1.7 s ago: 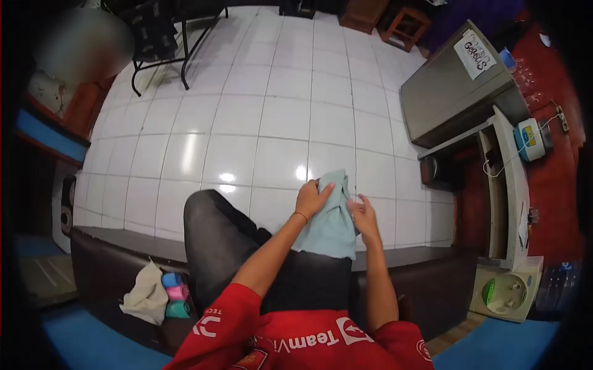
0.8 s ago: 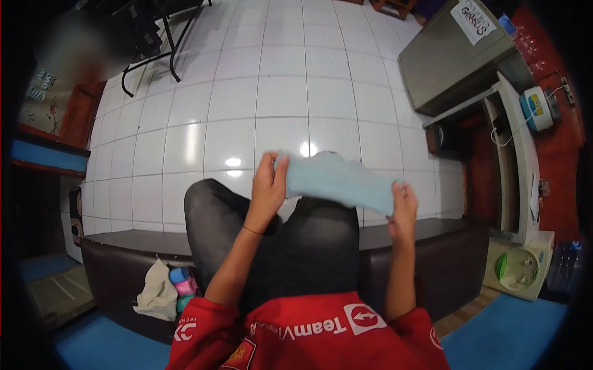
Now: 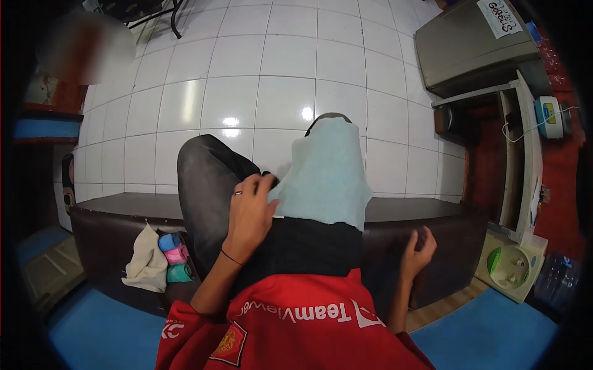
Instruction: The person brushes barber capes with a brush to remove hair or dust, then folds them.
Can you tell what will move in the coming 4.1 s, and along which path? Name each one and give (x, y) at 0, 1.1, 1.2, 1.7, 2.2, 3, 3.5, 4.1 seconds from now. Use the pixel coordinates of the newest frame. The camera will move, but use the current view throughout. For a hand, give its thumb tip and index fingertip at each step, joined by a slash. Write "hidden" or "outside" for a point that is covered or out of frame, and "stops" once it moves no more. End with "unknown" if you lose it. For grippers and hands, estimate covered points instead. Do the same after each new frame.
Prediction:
wooden brush: (420, 259) (368, 190) (375, 187) (381, 181) (366, 160) (373, 146) (362, 159) (343, 161)
left hand: (273, 200)/(268, 178) (325, 227)/(342, 215) (325, 230)/(343, 217) (330, 228)/(343, 215) (339, 251)/(348, 219) (332, 244)/(341, 216) (325, 250)/(327, 226) (322, 250)/(326, 226)
right hand: (414, 232)/(424, 228) (354, 196)/(351, 173) (365, 185)/(367, 168) (366, 179)/(369, 164) (354, 161)/(352, 141) (367, 141)/(367, 128) (363, 161)/(351, 148) (339, 164)/(328, 154)

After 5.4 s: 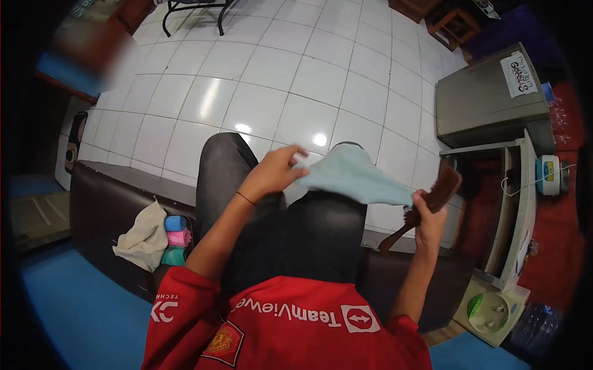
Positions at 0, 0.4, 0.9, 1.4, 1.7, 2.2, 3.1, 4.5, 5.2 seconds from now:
light blue cloth: (350, 176) (364, 204) (344, 197) (345, 189) (342, 203) (344, 194) (344, 200) (398, 170) (332, 198)
wooden brush: (427, 205) (435, 252) (344, 241) (346, 209) (368, 184) (351, 224) (370, 216) (367, 237) (376, 227)
left hand: (306, 172)/(303, 156) (325, 214)/(327, 196) (307, 233)/(300, 206) (306, 229)/(301, 210) (306, 232)/(304, 212) (306, 231)/(305, 218) (305, 232)/(304, 227) (440, 114)/(442, 105) (297, 237)/(291, 219)
right hand: (414, 196)/(421, 192) (423, 247)/(431, 241) (329, 248)/(334, 229) (340, 219)/(336, 195) (364, 188)/(371, 173) (351, 230)/(343, 212) (363, 205)/(367, 203) (329, 243)/(337, 231) (364, 228)/(369, 225)

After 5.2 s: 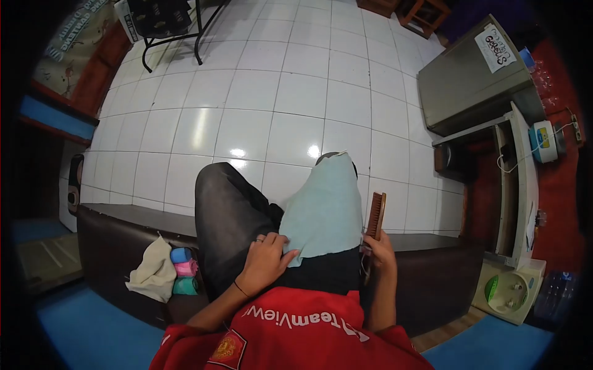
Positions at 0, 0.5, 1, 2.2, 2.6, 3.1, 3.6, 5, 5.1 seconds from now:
light blue cloth: (324, 211) (346, 179) (315, 208) (311, 211) (315, 213) (316, 216) (318, 209) (328, 186) (339, 181)
wooden brush: (373, 231) (426, 195) (374, 249) (344, 226) (374, 201) (352, 207) (316, 241) (393, 205) (423, 201)
left hand: (295, 254)/(286, 237) (293, 175)/(293, 157) (262, 233)/(269, 220) (329, 272)/(341, 251) (324, 271)/(333, 250) (319, 275)/(324, 258) (316, 277)/(323, 261) (275, 182)/(278, 177) (273, 161)/(276, 154)
right hand: (362, 235)/(366, 231) (406, 188)/(413, 186) (363, 257)/(369, 248) (360, 234)/(354, 220) (374, 197)/(376, 186) (367, 214)/(364, 199) (342, 236)/(332, 226) (381, 217)/(391, 209) (407, 204)/(419, 195)

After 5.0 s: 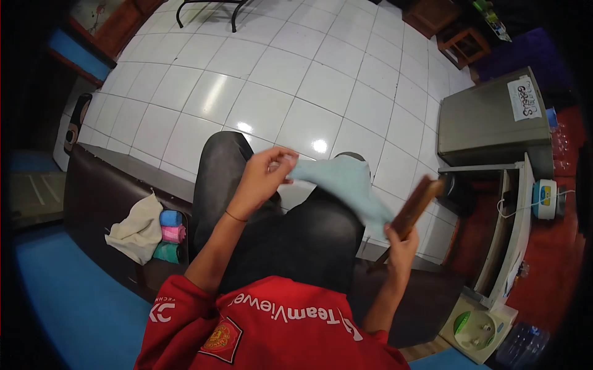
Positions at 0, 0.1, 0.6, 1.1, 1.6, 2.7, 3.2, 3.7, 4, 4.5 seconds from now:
light blue cloth: (345, 183) (361, 182) (348, 219) (337, 209) (335, 210) (336, 218) (337, 217) (369, 179) (393, 156) (340, 191)
wooden brush: (408, 218) (439, 221) (399, 277) (347, 231) (341, 241) (404, 318) stops
left hand: (295, 165)/(298, 161) (304, 143)/(307, 137) (297, 237)/(299, 224) (295, 237)/(291, 223) (293, 234)/(290, 218) (353, 181)/(343, 161) (346, 169)/(339, 165) (365, 119)/(363, 116) (346, 138)/(354, 118) (286, 204)/(294, 201)
right hand: (386, 226)/(397, 222) (416, 221)/(429, 215) (391, 281)/(401, 274) (356, 234)/(352, 220) (353, 245)/(346, 231) (390, 330)/(399, 324) (364, 212)/(366, 208) (425, 179)/(425, 171) (439, 205)/(440, 194) (365, 232)/(360, 228)

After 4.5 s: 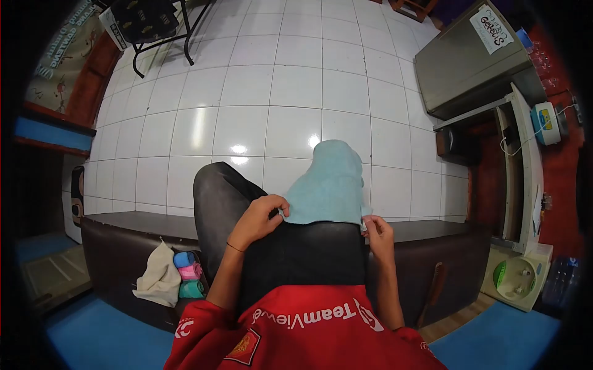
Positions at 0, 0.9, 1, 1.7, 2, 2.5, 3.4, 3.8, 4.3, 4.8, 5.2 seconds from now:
light blue cloth: (328, 188) (325, 185) (327, 198) (326, 198) (327, 199) (319, 195) (317, 199) (310, 196) (316, 199) (320, 197) (326, 195)
wooden brush: (435, 290) (435, 290) (435, 290) (431, 292) (426, 282) (348, 227) (349, 167) (342, 193) (360, 159) (360, 185) (378, 186)
left hand: (278, 216)/(285, 212) (262, 215)/(261, 209) (260, 233)/(263, 226) (340, 250)/(352, 232) (338, 257)/(351, 239) (335, 263)/(337, 235) (330, 261)/(336, 233) stops
right hand: (367, 219)/(362, 216) (387, 231)/(382, 224) (371, 247)/(368, 240) (424, 288)/(441, 289) (419, 278)/(426, 278) (357, 231)/(341, 216) (358, 169)/(347, 155) (356, 198)/(344, 181) (364, 160)/(359, 145) (360, 185)/(360, 169) (378, 177)/(380, 170)

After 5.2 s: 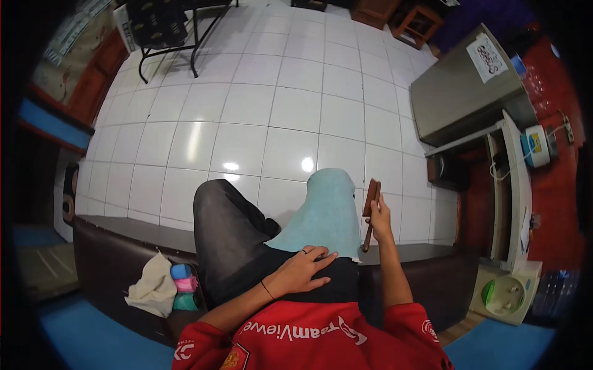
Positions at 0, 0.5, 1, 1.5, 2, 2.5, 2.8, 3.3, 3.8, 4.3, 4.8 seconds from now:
wooden brush: (372, 211) (359, 225) (355, 224) (382, 231) (364, 238) (341, 235) (360, 255) (330, 250) (404, 209) (347, 208) (346, 230)
left hand: (326, 280)/(336, 255) (327, 280)/(338, 255) (330, 279)/(339, 254) (328, 281)/(339, 256) (327, 282)/(334, 257) (322, 283)/(324, 265) stops
right hand: (372, 202)/(373, 196) (356, 218)/(359, 207) (353, 220)/(358, 203) (382, 225)/(384, 215) (364, 229)/(367, 222) (337, 249)/(337, 232) (361, 247)/(364, 238) (334, 260)/(320, 247) (404, 213)/(401, 197) (349, 215)/(333, 202) (352, 235)/(352, 215)

